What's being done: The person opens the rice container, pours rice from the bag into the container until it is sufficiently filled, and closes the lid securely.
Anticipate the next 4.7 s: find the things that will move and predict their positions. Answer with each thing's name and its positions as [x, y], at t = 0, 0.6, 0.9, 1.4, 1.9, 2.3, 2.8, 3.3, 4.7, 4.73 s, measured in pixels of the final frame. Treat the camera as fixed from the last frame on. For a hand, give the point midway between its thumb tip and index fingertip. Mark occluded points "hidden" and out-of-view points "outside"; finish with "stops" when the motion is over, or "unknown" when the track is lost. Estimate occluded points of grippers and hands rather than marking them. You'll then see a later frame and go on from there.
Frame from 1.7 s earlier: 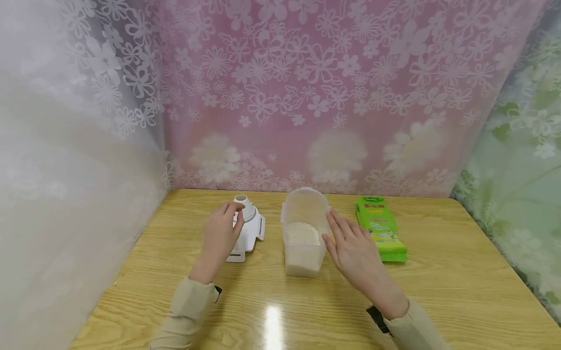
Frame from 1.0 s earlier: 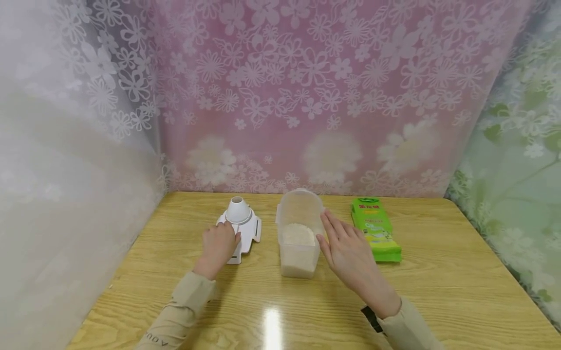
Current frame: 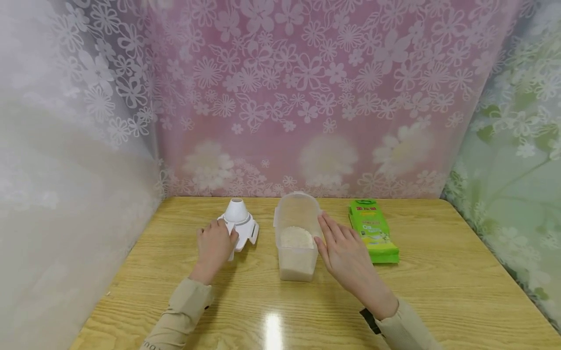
white lid with cone spout: [238, 226] [237, 221] [240, 219] [241, 216] [241, 210] [241, 208] [245, 208] [255, 210] [282, 212] [283, 212]
left hand: [234, 232] [235, 228] [237, 225] [238, 224] [239, 220] [237, 218] [240, 218] [248, 221] [274, 220] [275, 219]

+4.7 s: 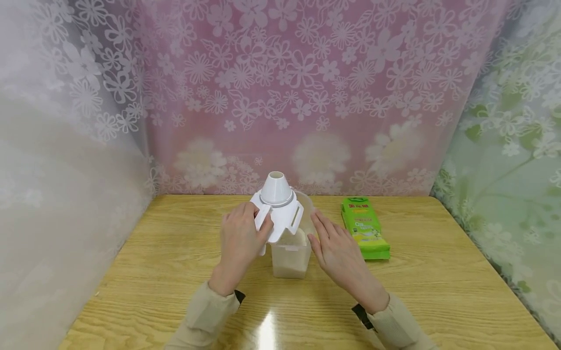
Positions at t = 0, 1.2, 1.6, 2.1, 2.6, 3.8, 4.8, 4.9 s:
white lid with cone spout: [276, 210] [285, 211] [288, 212] stops
left hand: [268, 217] [281, 218] [287, 221] [296, 224] [298, 225] [299, 225] [284, 214] [275, 208]

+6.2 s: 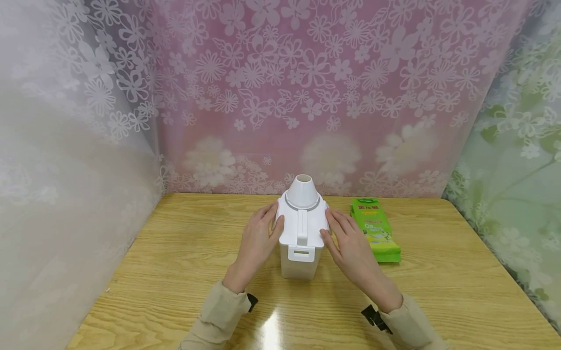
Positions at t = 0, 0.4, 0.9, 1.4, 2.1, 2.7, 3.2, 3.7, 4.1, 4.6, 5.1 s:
left hand: [286, 209] [286, 210] [286, 211] [286, 212] [286, 212] [285, 216] [285, 229] stops
right hand: [329, 221] [329, 221] [330, 222] [320, 220] [307, 227] [307, 227] unknown

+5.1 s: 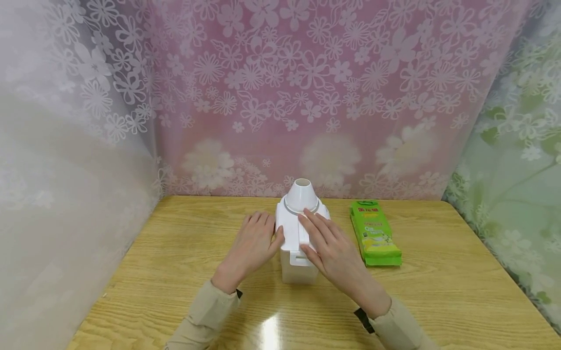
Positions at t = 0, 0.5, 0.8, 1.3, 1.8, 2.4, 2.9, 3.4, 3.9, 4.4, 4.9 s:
left hand: [283, 231] [282, 231] [283, 231] [284, 233] [283, 233] [287, 218] [295, 225] stops

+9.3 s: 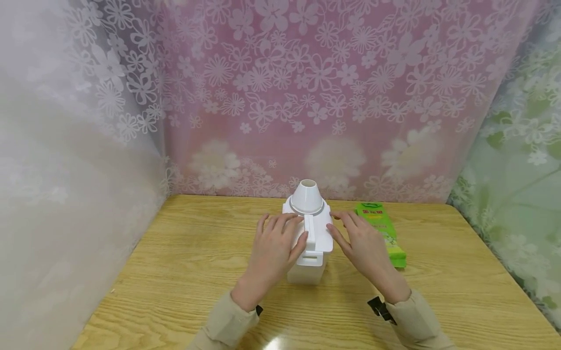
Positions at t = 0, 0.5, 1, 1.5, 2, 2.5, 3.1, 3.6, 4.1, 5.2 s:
white lid with cone spout: [308, 219] [308, 219] [308, 219] [308, 219] [314, 220] [319, 222] [319, 223] [317, 224] [318, 223] [314, 221]
clear plastic rice container: [306, 269] [306, 269] [308, 269] [308, 269] [309, 266] [311, 264] [314, 259] [311, 258] [313, 259] [308, 255]
left hand: [311, 227] [317, 233] [316, 232] [316, 232] [313, 232] [310, 229] [304, 223] [295, 218] [298, 223] [295, 220]
right hand: [336, 222] [327, 199] [325, 194] [324, 195] [335, 200] [347, 206] [358, 220] [360, 232] [352, 222] [347, 219]

